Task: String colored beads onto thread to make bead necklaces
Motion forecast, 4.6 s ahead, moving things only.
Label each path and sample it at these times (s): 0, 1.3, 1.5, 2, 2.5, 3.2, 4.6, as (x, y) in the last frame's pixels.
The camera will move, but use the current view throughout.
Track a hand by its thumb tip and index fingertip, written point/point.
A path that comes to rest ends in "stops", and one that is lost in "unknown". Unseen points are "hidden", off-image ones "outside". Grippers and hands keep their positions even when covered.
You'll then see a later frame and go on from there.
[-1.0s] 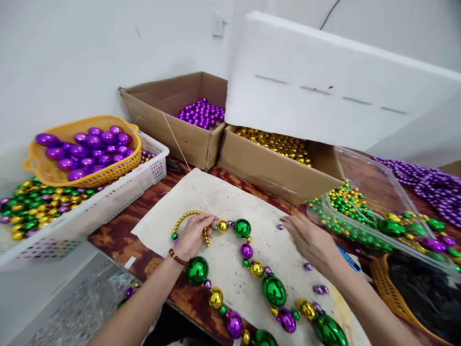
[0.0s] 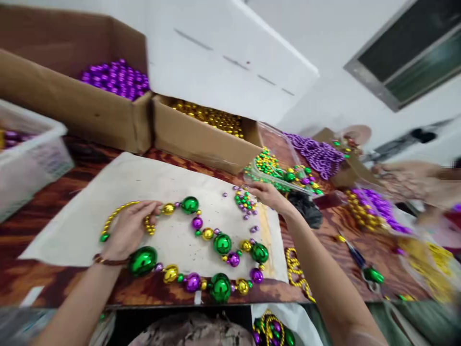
green, gold and purple large-bead necklace: (191, 250) (204, 260) (201, 261) (201, 261) (201, 261) (201, 260) (205, 259)
left hand: (162, 205)/(163, 204) (159, 200)/(159, 202) (152, 196)/(153, 196) (169, 207)/(168, 210) (163, 210)/(162, 209) (162, 202)/(162, 205) (157, 184)/(154, 190)
right hand: (246, 190)/(244, 193) (177, 194)/(176, 199) (170, 199)/(170, 204) (155, 189)/(155, 195) (163, 206)/(164, 214) (164, 204)/(162, 209) (185, 212)/(183, 217)

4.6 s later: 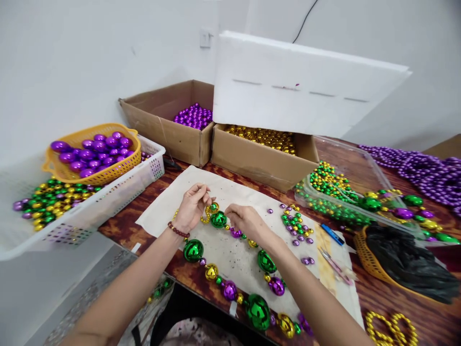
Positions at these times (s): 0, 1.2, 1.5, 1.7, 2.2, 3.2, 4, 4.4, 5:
green, gold and purple large-bead necklace: (241, 264) (333, 246) (441, 155) (436, 205) (404, 325) outside hidden hidden hidden

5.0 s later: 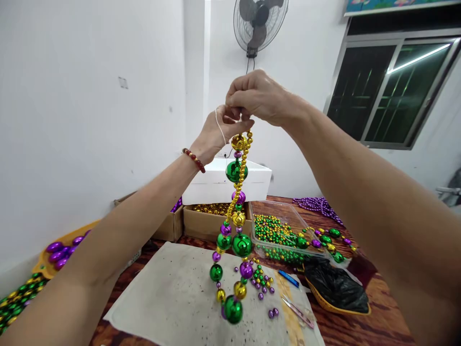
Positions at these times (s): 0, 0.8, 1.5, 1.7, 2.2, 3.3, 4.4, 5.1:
green, gold and purple large-bead necklace: (234, 231) (237, 291) (223, 315) (223, 320) (227, 328) (234, 337) (239, 335) (239, 329)
left hand: (252, 124)/(241, 117) (254, 215)/(248, 212) (230, 259)/(225, 262) (235, 268)/(231, 269) (237, 296)/(230, 300) (235, 313)/(228, 315) (230, 301)/(225, 306) (230, 289)/(225, 287)
right hand: (225, 108)/(232, 101) (241, 199)/(241, 204) (230, 273)/(226, 279) (237, 290)/(228, 292) (232, 317)/(229, 321) (226, 309)/(226, 312) (230, 291)/(228, 298) (229, 278)/(227, 285)

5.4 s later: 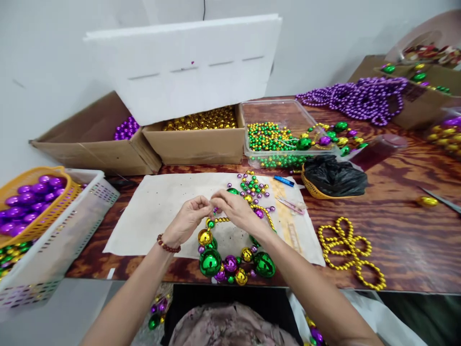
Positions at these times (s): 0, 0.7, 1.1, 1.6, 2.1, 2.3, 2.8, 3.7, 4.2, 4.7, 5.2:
left hand: (217, 208)/(211, 210) (215, 214)/(207, 213) (211, 212)/(209, 215) (207, 208)/(204, 209) (207, 206)/(201, 210) (211, 207)/(205, 208) (210, 210)/(205, 211) (200, 212)/(195, 214) (196, 211)/(197, 214) (193, 206)/(188, 210) (199, 206)/(193, 210)
right hand: (212, 201)/(210, 205) (218, 209)/(213, 215) (211, 210)/(210, 213) (238, 194)/(238, 196) (236, 202)/(239, 203) (236, 196)/(240, 198) (198, 183)/(195, 186) (206, 210)/(201, 216) (203, 210)/(202, 213) (221, 199)/(223, 199) (212, 205)/(214, 206)

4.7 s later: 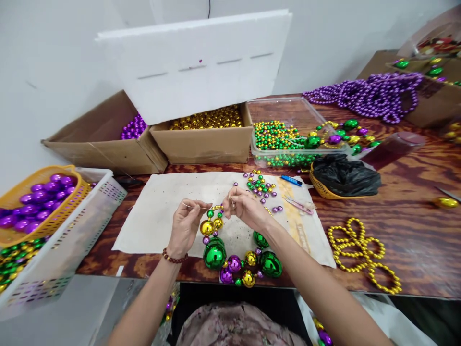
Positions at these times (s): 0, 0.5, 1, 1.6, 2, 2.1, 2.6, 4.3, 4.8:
pink thread snips: (298, 207) (298, 207) (298, 207) (296, 204) (306, 192) (301, 192) (224, 210) (301, 200) (301, 200)
left hand: (202, 205)/(197, 210) (208, 205)/(202, 209) (215, 201)/(207, 203) (216, 200)/(207, 201) (213, 201)/(205, 202) (213, 201)/(205, 202) (210, 199)/(204, 201) (132, 282)/(123, 286) (132, 295)/(131, 297)
right hand: (231, 198)/(232, 199) (221, 204)/(223, 206) (233, 191)/(231, 191) (296, 206)/(295, 203) (303, 202)/(302, 197) (299, 200)/(297, 193) (229, 214)/(226, 214) unknown

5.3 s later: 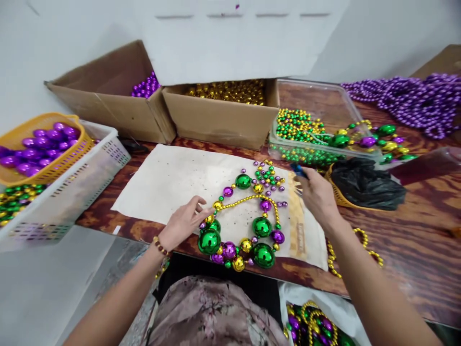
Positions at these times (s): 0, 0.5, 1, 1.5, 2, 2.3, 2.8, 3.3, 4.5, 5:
green, gold and purple large-bead necklace: (240, 223) (235, 229) (231, 233) (227, 229) (228, 229) (229, 229) (229, 229) (226, 228) (250, 232) hidden
blue lighter: (274, 184) (236, 197) (214, 214) hidden hidden hidden hidden (240, 182) hidden (298, 178)
left hand: (212, 212)/(208, 207) (208, 223)/(210, 213) (191, 237)/(199, 229) (189, 234)/(196, 227) (189, 234)/(195, 223) (189, 235)/(194, 221) (190, 234)/(196, 220) (189, 228)/(192, 217) (217, 189)/(216, 165) unknown

